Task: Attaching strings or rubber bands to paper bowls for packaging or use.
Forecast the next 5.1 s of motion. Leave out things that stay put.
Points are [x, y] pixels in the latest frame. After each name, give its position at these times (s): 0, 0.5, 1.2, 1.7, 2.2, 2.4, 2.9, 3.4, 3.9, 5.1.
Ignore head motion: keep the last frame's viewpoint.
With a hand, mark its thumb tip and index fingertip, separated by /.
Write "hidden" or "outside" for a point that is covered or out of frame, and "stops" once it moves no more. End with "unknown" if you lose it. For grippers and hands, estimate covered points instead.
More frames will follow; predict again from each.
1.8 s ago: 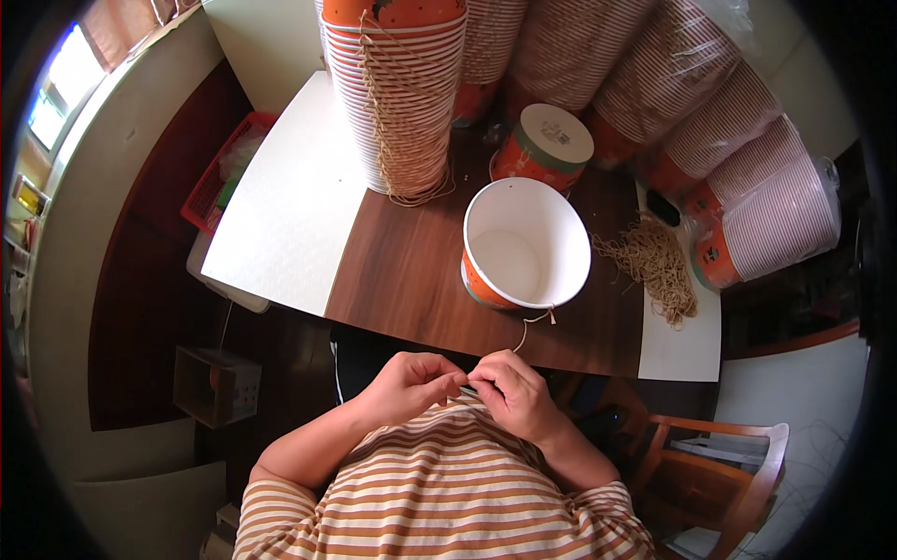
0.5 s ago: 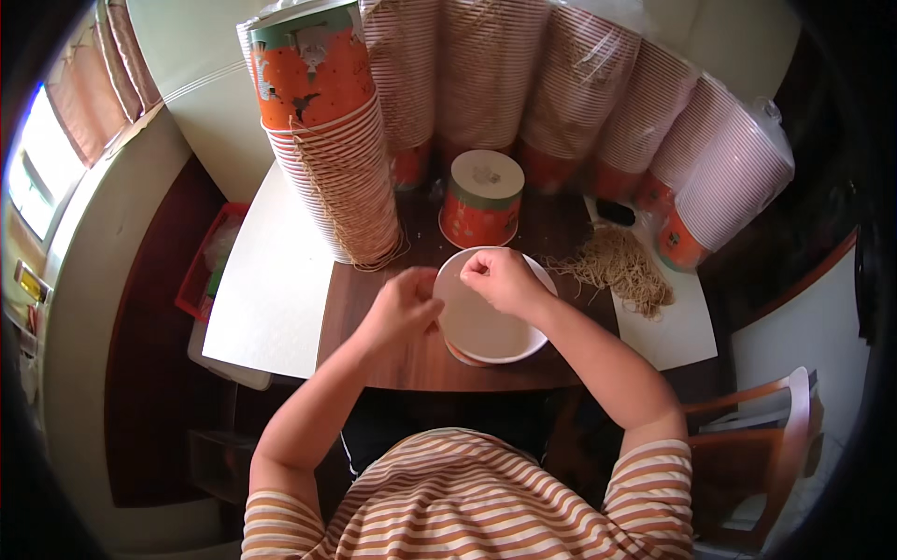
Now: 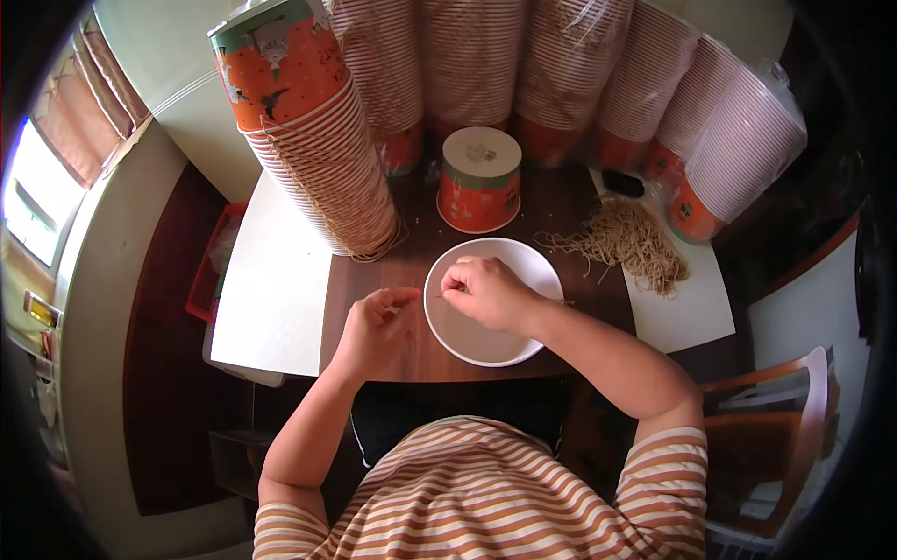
orange paper bowl with white interior: [493, 304] [493, 304] [493, 304] [483, 302] [467, 297] [473, 304] [469, 301] [469, 309] [457, 306] [437, 304]
tan twine string: [443, 294] [442, 303] [440, 316] [519, 303] [479, 295] [442, 310] [486, 290] [477, 308] [467, 300] [439, 306]
left hand: [415, 306]/[418, 299] [418, 302]/[422, 296] [416, 322]/[423, 327] [424, 382]/[431, 377] [440, 353]/[446, 340] [443, 360]/[445, 353] [436, 363]/[437, 360] [436, 373]/[429, 369] [441, 385]/[436, 381] [429, 391]/[424, 377]
right hand: [449, 294]/[451, 294] [441, 292]/[444, 291] [440, 326]/[443, 299] [487, 370]/[485, 347] [454, 348]/[441, 346] [446, 319]/[433, 308] [461, 352]/[446, 347] [464, 383]/[461, 376] [461, 384]/[456, 373] [445, 378]/[430, 372]

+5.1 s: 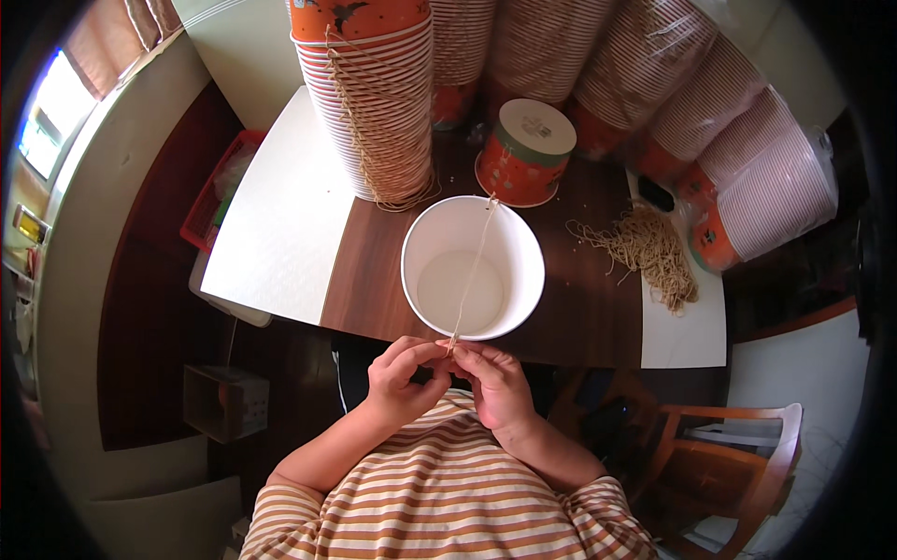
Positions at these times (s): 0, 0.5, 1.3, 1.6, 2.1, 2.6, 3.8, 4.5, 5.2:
orange paper bowl with white interior: [471, 270] [470, 270] [442, 267] [441, 262] [438, 248] [440, 247] [438, 248] [439, 250] [450, 255]
tan twine string: [471, 273] [472, 273] [433, 287] [432, 281] [432, 265] [429, 285] [433, 274] [437, 282] [448, 277]
left hand: [442, 361]/[443, 345] [439, 358]/[442, 347] [432, 354]/[436, 354] [434, 353]/[436, 351] [429, 347]/[430, 345] [421, 355]/[420, 344] [426, 350]/[430, 343] [431, 358]/[429, 346] [447, 333]/[443, 325]
right hand: [462, 350]/[447, 341] [463, 347]/[447, 339] [467, 333]/[467, 337] [472, 330]/[472, 331] [459, 328]/[443, 324] [453, 326]/[444, 329] [450, 329]/[441, 330] [463, 333]/[454, 330] [452, 344]/[451, 337]

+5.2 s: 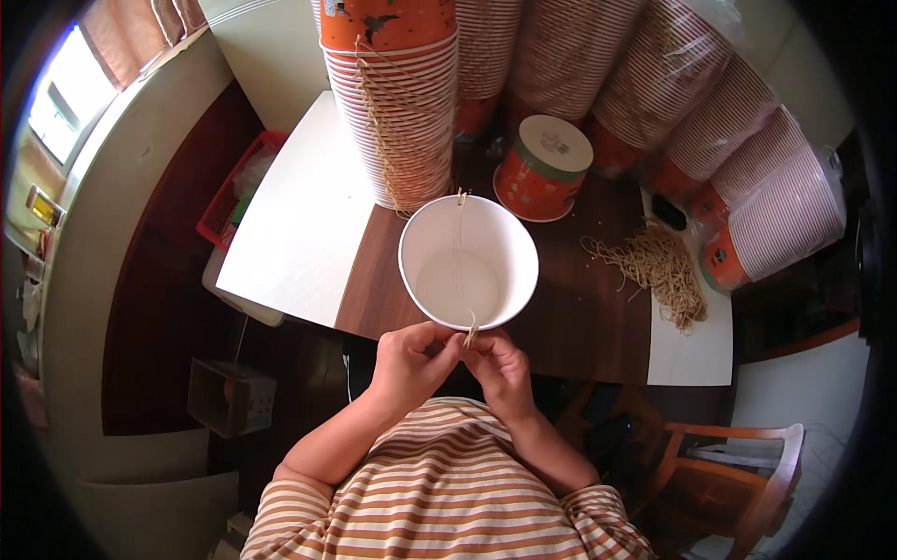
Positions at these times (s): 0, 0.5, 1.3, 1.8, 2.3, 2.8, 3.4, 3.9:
orange paper bowl with white interior: [467, 266] [471, 260] [460, 270] [456, 274] [438, 273] [434, 267] stops
tan twine string: [464, 287] [468, 264] [441, 291] [437, 294] [422, 295] [409, 292] [414, 293] [417, 293]
left hand: [461, 341]/[456, 333] [454, 346]/[465, 324] [451, 373]/[459, 366] [450, 378]/[458, 375] [448, 391]/[452, 387] [455, 370]/[463, 359] [456, 375]/[465, 370] [453, 385]/[462, 377]
right hand: [465, 352]/[463, 346] [476, 346]/[472, 343] [470, 354]/[463, 350] [477, 351]/[470, 349] [477, 334]/[468, 335] [477, 337]/[465, 338] [474, 326]/[463, 325] [473, 322]/[464, 323]

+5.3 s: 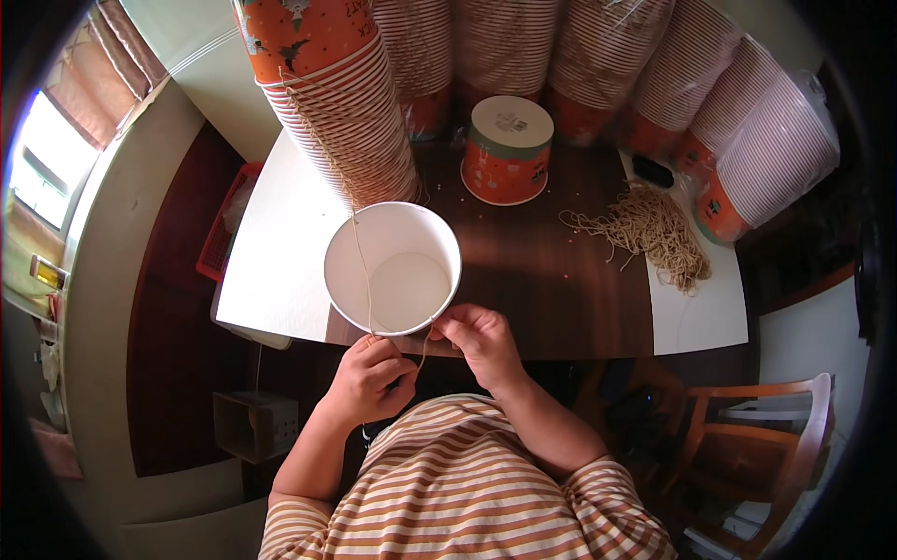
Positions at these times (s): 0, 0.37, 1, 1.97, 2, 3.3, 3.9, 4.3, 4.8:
orange paper bowl with white interior: [394, 272] [394, 271] [407, 266] [411, 265] [411, 266] [421, 320] [457, 237] [447, 246] [454, 250]
tan twine string: [370, 300] [369, 300] [368, 298] [367, 294] [367, 295] [383, 319] [401, 326] [406, 326] [411, 295]
left hand: [408, 374]/[413, 371] [405, 375]/[410, 371] [427, 345]/[425, 332] [428, 356]/[428, 348] [429, 357]/[429, 349] [351, 281]/[348, 251] [424, 360]/[425, 350] [430, 367]/[421, 342] [402, 296]/[404, 288]
right hand: [443, 319]/[434, 323] [439, 321]/[432, 327] [439, 327]/[436, 328] [437, 338]/[429, 335] [435, 339]/[427, 336] [509, 303]/[506, 291] [527, 286]/[536, 279] [514, 303]/[520, 295] [495, 321]/[514, 308]

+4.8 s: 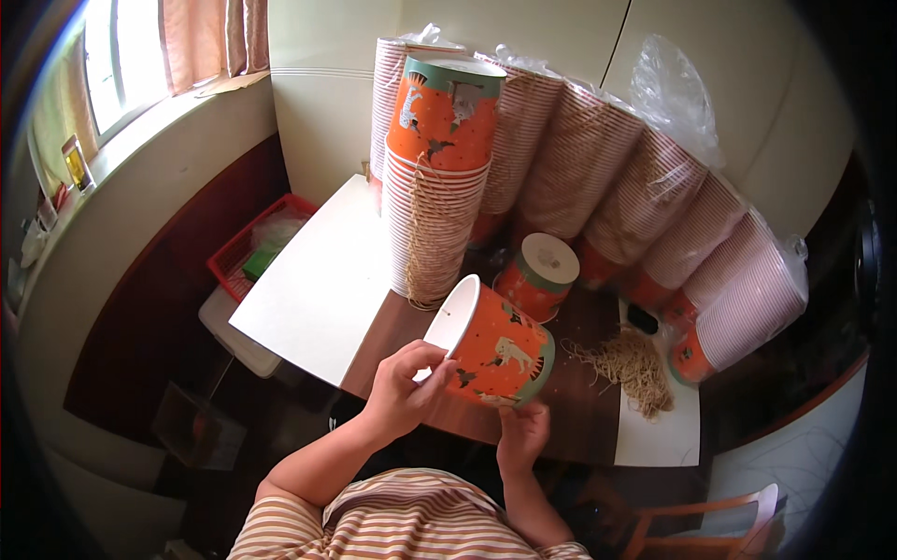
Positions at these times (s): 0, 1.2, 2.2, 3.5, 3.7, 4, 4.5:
orange paper bowl with white interior: [491, 344] [524, 357] [619, 183] [441, 105] stops
tan twine string: [446, 370] [504, 342] hidden [421, 159] [419, 162] stops
left hand: [451, 367]/[452, 362] [485, 345]/[496, 335] [387, 283]/[393, 255] [414, 195]/[395, 148] [415, 197]/[395, 155] [418, 200]/[397, 158] [408, 227]/[389, 185]
right hand: [500, 408]/[517, 401] [559, 385]/[534, 371] [661, 249]/[667, 236] [460, 65]/[476, 58] [455, 72]/[471, 65] [452, 73]/[467, 66] [472, 99]/[481, 70]

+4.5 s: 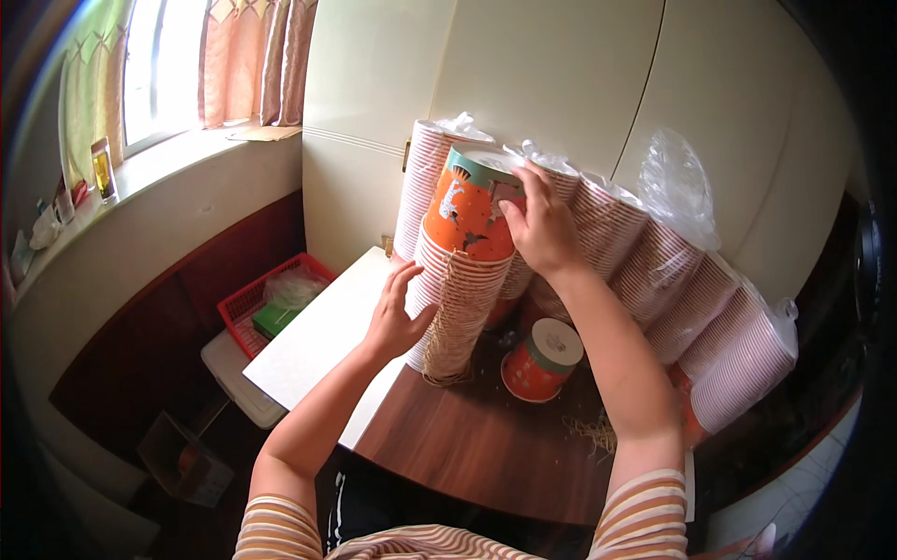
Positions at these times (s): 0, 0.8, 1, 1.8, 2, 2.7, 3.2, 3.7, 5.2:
orange paper bowl with white interior: [542, 360] [535, 390] [529, 415] [516, 457] [514, 464] [509, 470] [506, 466] [511, 452] [510, 456]
left hand: [434, 309]/[420, 269] [462, 425]/[459, 409] [483, 422]/[479, 405] [471, 427]/[476, 424] [473, 431]/[483, 424] [470, 441]/[473, 440] [468, 434]/[473, 432] [475, 448]/[465, 431] [463, 436]/[473, 416]
right hand: [506, 202]/[516, 176] [585, 420]/[583, 421] [567, 448]/[559, 439] [534, 422]/[535, 411] [522, 421]/[524, 413] [522, 426]/[528, 427] [528, 434]/[525, 427] [551, 424]/[558, 429] [555, 432]/[550, 425]

